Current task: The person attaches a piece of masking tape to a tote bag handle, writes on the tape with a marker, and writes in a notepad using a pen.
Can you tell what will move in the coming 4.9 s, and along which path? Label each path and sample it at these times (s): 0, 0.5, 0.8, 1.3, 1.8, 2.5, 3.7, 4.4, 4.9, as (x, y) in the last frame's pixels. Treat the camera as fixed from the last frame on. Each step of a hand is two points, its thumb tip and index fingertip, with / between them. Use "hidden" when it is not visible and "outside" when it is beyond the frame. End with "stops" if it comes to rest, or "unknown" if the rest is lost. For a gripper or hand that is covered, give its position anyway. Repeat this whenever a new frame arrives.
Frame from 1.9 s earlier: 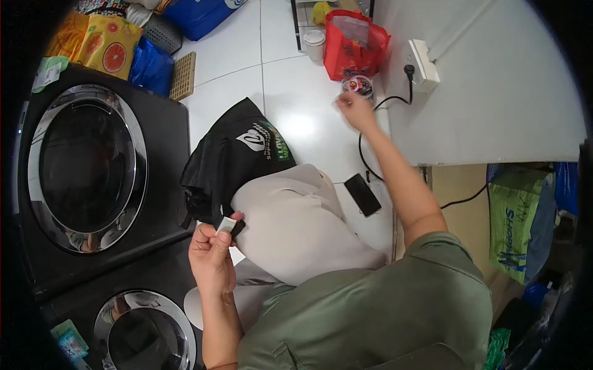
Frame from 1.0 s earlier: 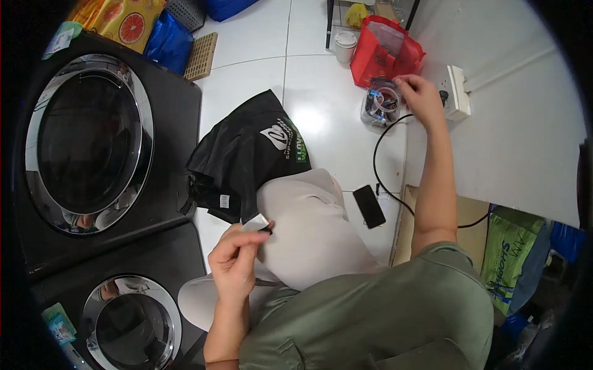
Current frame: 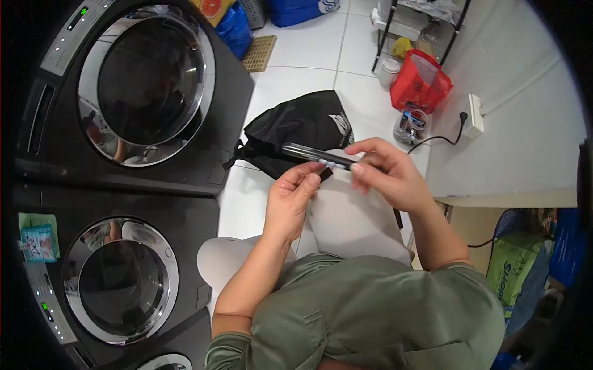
black marker: (326, 158) (332, 165) (332, 170) (339, 149) (325, 142) (397, 181) (383, 181) (388, 180) (390, 176)
left hand: (314, 173)/(320, 169) (308, 173)/(313, 170) (305, 170)/(312, 167) (330, 187)/(325, 170) (332, 187)/(334, 187) (331, 178)/(343, 183) (333, 172)/(344, 183) stops
right hand: (354, 172)/(353, 165) (357, 170)/(354, 152) (356, 182)/(354, 167) (344, 176)/(347, 163) (318, 166)/(319, 161) (367, 191)/(370, 180) (353, 193)/(358, 187) (356, 192)/(360, 184) (359, 188)/(364, 181)

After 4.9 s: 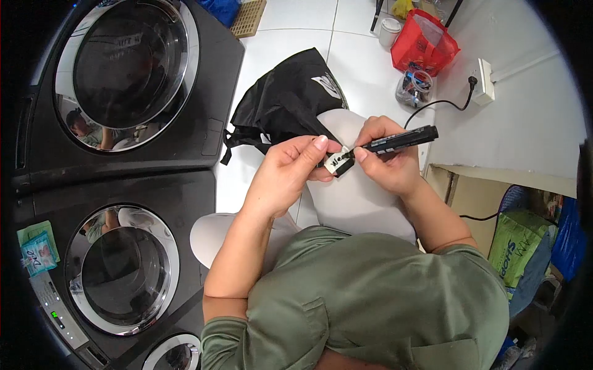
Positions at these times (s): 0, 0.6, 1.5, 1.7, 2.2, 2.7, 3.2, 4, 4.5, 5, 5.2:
black tote bag: (284, 98) (283, 97) (283, 98) (284, 100) (285, 99) (294, 99) (287, 113) (287, 113) (287, 113) (286, 117) (279, 130)
black marker: (393, 142) (395, 138) (394, 110) (384, 117) (359, 141) (441, 68) hidden hidden hidden hidden hidden
roll of masking tape: hidden hidden hidden hidden hidden hidden hidden (194, 200) (383, 59) (421, 79) (421, 78)
left hand: (323, 138)/(338, 150) (325, 139)/(340, 150) (334, 158)/(341, 155) (338, 168)/(343, 158) (344, 157)/(343, 146) (249, 101)/(265, 87) (166, 172)/(160, 161) (195, 216)/(197, 209) (280, 125)/(279, 123) (302, 168)/(292, 170) (269, 189)/(255, 194)
right hand: (356, 156)/(362, 148) (360, 148)/(366, 142) (376, 117)/(371, 109) (360, 133)/(361, 128) (339, 157)/(340, 145) (426, 68)/(437, 73) (385, 104)/(382, 98) (288, 111)/(282, 85) (396, 76)/(395, 66) (420, 90)/(422, 82) (419, 88)/(423, 77)

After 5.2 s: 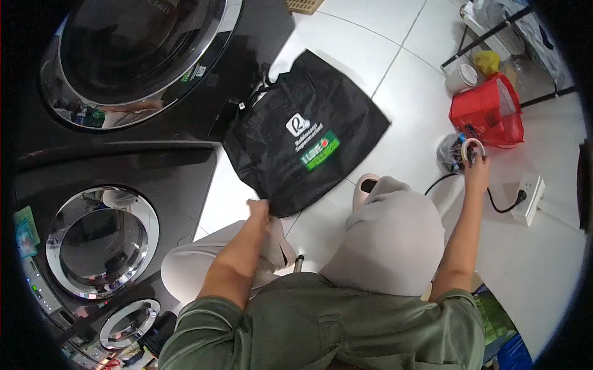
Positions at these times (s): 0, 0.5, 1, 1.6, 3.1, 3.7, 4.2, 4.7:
black tote bag: (301, 134) (300, 144) (295, 142) (308, 123) (244, 151) (251, 151) (253, 148) (248, 155)
roll of masking tape: (473, 151) (472, 149) (463, 144) (463, 144) (419, 171) (420, 177) hidden hidden
black smartphone: (406, 239) (406, 239) (406, 239) (406, 239) (406, 239) (403, 229) (423, 172) (419, 178)
left hand: (269, 199)/(253, 197) (312, 207)/(308, 189) (314, 187)/(311, 169) (293, 157)/(302, 155) (207, 200)/(194, 170) (217, 199)/(205, 167) (213, 202)/(201, 168) (215, 197)/(201, 166)
right hand: (467, 161)/(476, 152) (467, 156)/(476, 150) (370, 135)/(379, 133) (341, 173)/(338, 154) (419, 185)/(421, 180) (392, 238)/(414, 225) (411, 181)/(433, 175) (404, 234)/(416, 237)

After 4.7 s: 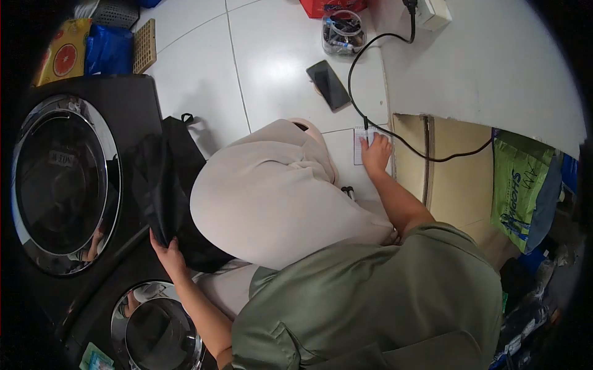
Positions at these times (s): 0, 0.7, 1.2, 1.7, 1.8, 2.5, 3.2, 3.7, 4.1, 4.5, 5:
black tote bag: (171, 194) (214, 189) stops
spiral notepad: (367, 146) (366, 125) (364, 104) (129, 309) (148, 293) (183, 244) (178, 246) (180, 246) stops
ballpoint pen with black cap: (366, 126) hidden hidden (88, 285) (113, 262) (151, 270) (174, 248) (179, 237) (177, 243) (174, 236) (177, 230)
left hand: (174, 239)/(153, 227) (176, 218)/(160, 211) (105, 353)/(101, 358) (135, 332)/(118, 287) (157, 308)/(138, 278) (202, 264)/(173, 230) stops
right hand: (361, 141)/(376, 133) (359, 142)/(373, 138) (371, 111)/(376, 100) (109, 305)/(101, 289) (110, 275)/(107, 261) (139, 274)/(139, 264) (152, 255)/(180, 261) (157, 249)/(182, 258) (153, 251)/(186, 260) (154, 252)/(185, 257) (156, 246)/(185, 257)

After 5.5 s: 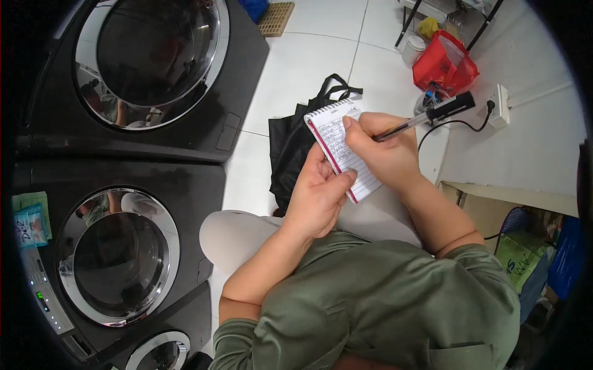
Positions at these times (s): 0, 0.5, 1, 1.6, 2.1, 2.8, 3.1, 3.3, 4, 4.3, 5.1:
spiral notepad: (344, 150) (276, 163) (279, 141) (283, 141) (281, 141) (281, 140) (281, 138) (279, 139) (302, 138) (325, 152) (348, 156)
ballpoint pen with black cap: (413, 122) (382, 143) (361, 131) (357, 131) (358, 130) (348, 127) (349, 125) (349, 128) (388, 127) (416, 144) (428, 129)
blue Del sachet: (31, 227) (31, 227) (29, 217) hidden (26, 215) (26, 219) hidden hidden (31, 231) stops
green paper slip: (33, 200) (33, 200) (33, 200) (33, 200) (33, 200) (40, 232) (38, 232) (36, 230) (32, 199) stops
left hand: (353, 174)/(345, 134) (249, 200)/(205, 146) (38, 236)/(42, 236) (31, 225)/(41, 220) (29, 223)/(38, 229) unknown
right hand: (348, 123)/(362, 148) (308, 133)/(292, 117) (290, 127)/(285, 120) (293, 123)/(289, 121) (291, 124)/(289, 121) (289, 123)/(290, 120) (290, 120)/(287, 119) (288, 122)/(284, 121) (315, 117)/(310, 111) (347, 120)/(343, 118) (361, 126)/(378, 152)

